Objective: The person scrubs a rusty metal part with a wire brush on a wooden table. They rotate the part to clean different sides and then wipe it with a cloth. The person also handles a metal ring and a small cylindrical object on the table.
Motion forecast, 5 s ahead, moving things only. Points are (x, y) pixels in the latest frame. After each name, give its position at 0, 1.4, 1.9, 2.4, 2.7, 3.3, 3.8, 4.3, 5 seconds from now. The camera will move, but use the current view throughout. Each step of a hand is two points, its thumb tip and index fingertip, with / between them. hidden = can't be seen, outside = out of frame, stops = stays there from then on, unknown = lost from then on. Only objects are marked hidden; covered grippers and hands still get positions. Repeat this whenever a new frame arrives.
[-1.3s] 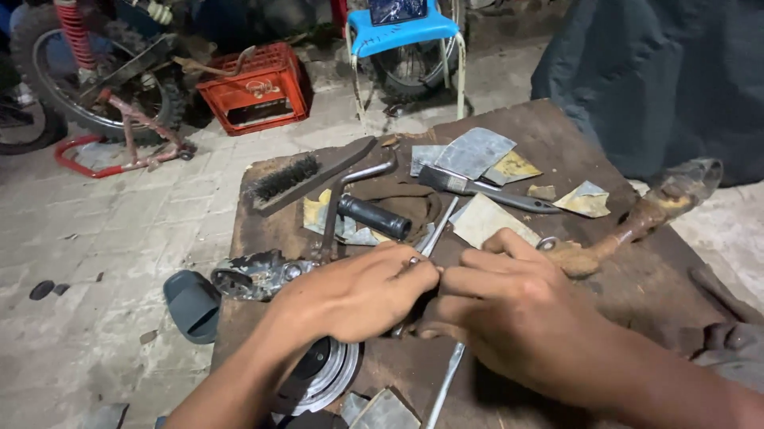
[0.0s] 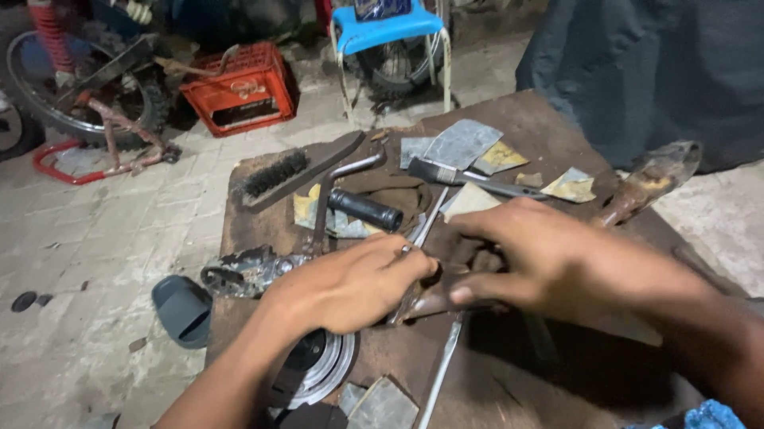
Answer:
left hand: (429, 253)/(401, 287) (433, 251)/(409, 294) (426, 249)/(400, 292) (435, 250)/(407, 289) (429, 256)/(401, 293) (433, 253)/(403, 292) (431, 258)/(409, 299) (435, 249)/(420, 289) (444, 246)/(425, 274)
right hand: (449, 299)/(435, 242) (442, 280)/(454, 247) (443, 275)/(457, 246) (453, 264)/(483, 250) (457, 272)/(476, 251) (442, 273)/(467, 252) (490, 241)/(501, 230) (482, 275)/(481, 272) (493, 295)/(494, 276)

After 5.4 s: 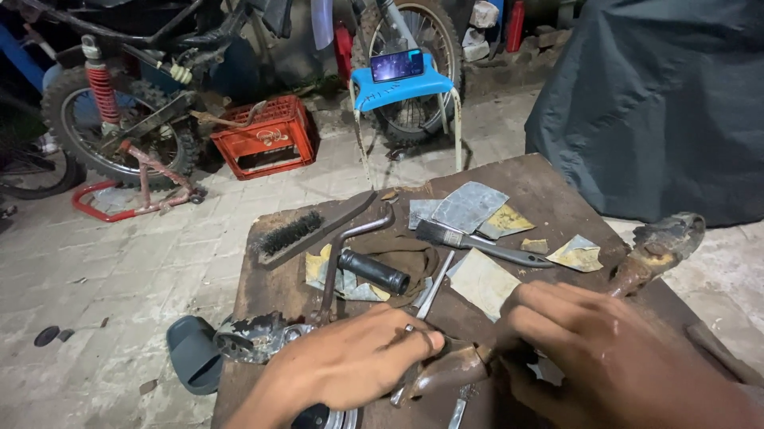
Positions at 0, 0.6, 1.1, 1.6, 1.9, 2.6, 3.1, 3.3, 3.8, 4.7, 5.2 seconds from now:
rusty metal footpeg bar: (451, 369) (441, 378) (436, 375) (441, 374) (440, 378) (443, 381) (447, 380) (446, 383) (447, 385) (454, 382) (454, 380)
left hand: (441, 329)/(421, 358) (439, 333)/(389, 372) (436, 332)/(397, 372) (435, 331)/(405, 372) (435, 332)/(407, 366) (433, 336)/(410, 369) (440, 320)/(385, 372) (444, 315)/(397, 376) (446, 320)/(390, 365) (452, 324)/(400, 373) (452, 323)/(409, 377)
right hand: (501, 368)/(533, 360) (471, 398)/(451, 371) (451, 396)/(434, 374) (429, 387)/(437, 390) (486, 370)/(435, 386) (501, 363)/(454, 366) (479, 337)/(474, 326) (463, 332)/(461, 348) (450, 342)/(467, 338) (473, 343)/(468, 334) (457, 337)/(442, 320)

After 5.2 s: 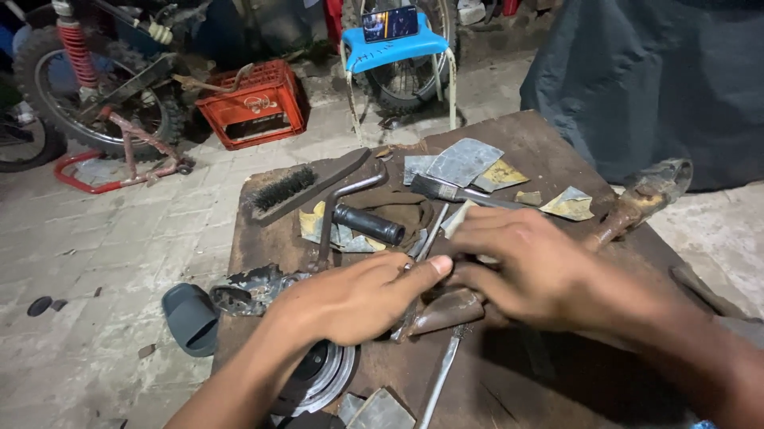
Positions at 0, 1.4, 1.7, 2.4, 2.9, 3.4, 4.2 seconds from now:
left hand: (448, 254)/(405, 311) (446, 253)/(384, 307) (445, 254)/(381, 312) (445, 251)/(386, 314) (443, 255)/(376, 309) stops
right hand: (451, 272)/(438, 258) (436, 300)/(447, 270) (453, 290)/(461, 279) (448, 289)/(448, 255) (470, 295)/(467, 256) (461, 285)/(454, 236) (446, 297)/(441, 263)

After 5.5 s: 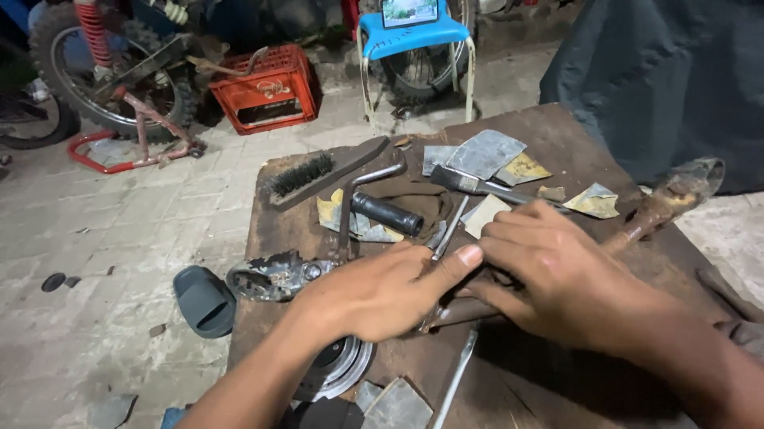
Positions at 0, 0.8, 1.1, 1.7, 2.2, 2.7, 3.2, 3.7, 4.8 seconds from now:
rusty metal footpeg bar: (466, 309) (455, 295) (457, 296) (460, 295) (462, 295) (462, 299) (462, 298) (460, 300) (453, 297)
right hand: (463, 286)/(482, 268) (470, 305)/(485, 290) (449, 309)/(467, 320) (456, 336)/(480, 340) (464, 307)/(467, 319) (469, 317)/(471, 326) (462, 335)/(451, 324) (467, 324)/(460, 312) (472, 329)/(452, 307)

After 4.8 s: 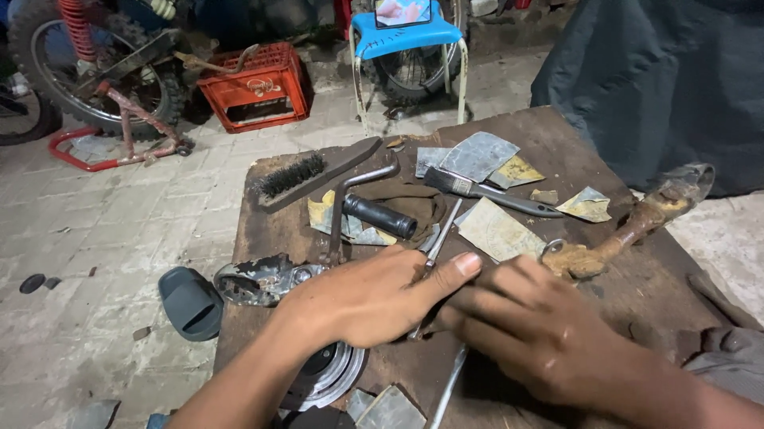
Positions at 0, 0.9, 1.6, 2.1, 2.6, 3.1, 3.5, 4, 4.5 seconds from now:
left hand: (475, 256)/(400, 313) (475, 258)/(402, 317) (467, 255)/(402, 303) (471, 251)/(405, 310) (468, 252)/(395, 308) (466, 251)/(406, 312) (468, 253)/(424, 257) (441, 222)/(452, 260) (444, 223)/(415, 308)
right hand: (470, 337)/(448, 314) (468, 325)/(445, 316) (457, 350)/(431, 335) (435, 372)/(430, 349) (457, 343)/(444, 318) (446, 334)/(433, 330) (438, 351)/(428, 338) (476, 294)/(442, 305) (468, 246)/(475, 242)

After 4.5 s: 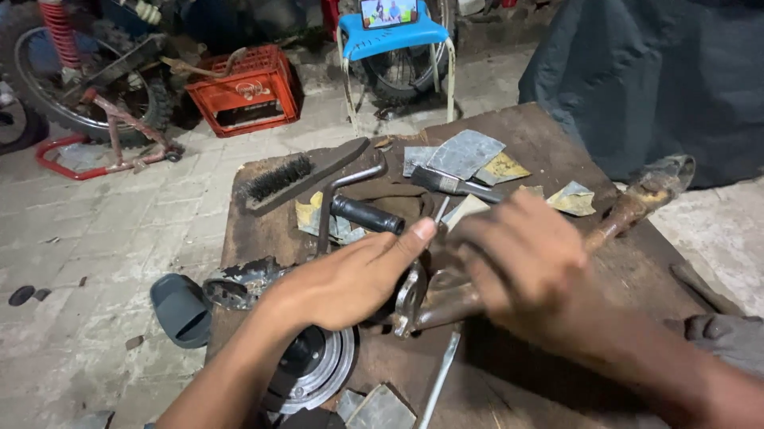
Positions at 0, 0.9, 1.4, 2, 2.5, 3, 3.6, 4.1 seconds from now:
left hand: (427, 221)/(402, 306) (418, 209)/(445, 279) (426, 216)/(400, 306) (418, 219)/(453, 284) (422, 221)/(374, 286) (430, 218)/(421, 299) (430, 224)/(453, 292) (431, 224)/(441, 281)
right hand: (454, 243)/(459, 239) (443, 294)/(416, 279) (446, 282)/(411, 279) (450, 312)/(433, 297) (423, 357)/(395, 328) (429, 348)/(392, 319) (441, 401)/(401, 349) (428, 358)/(419, 343)

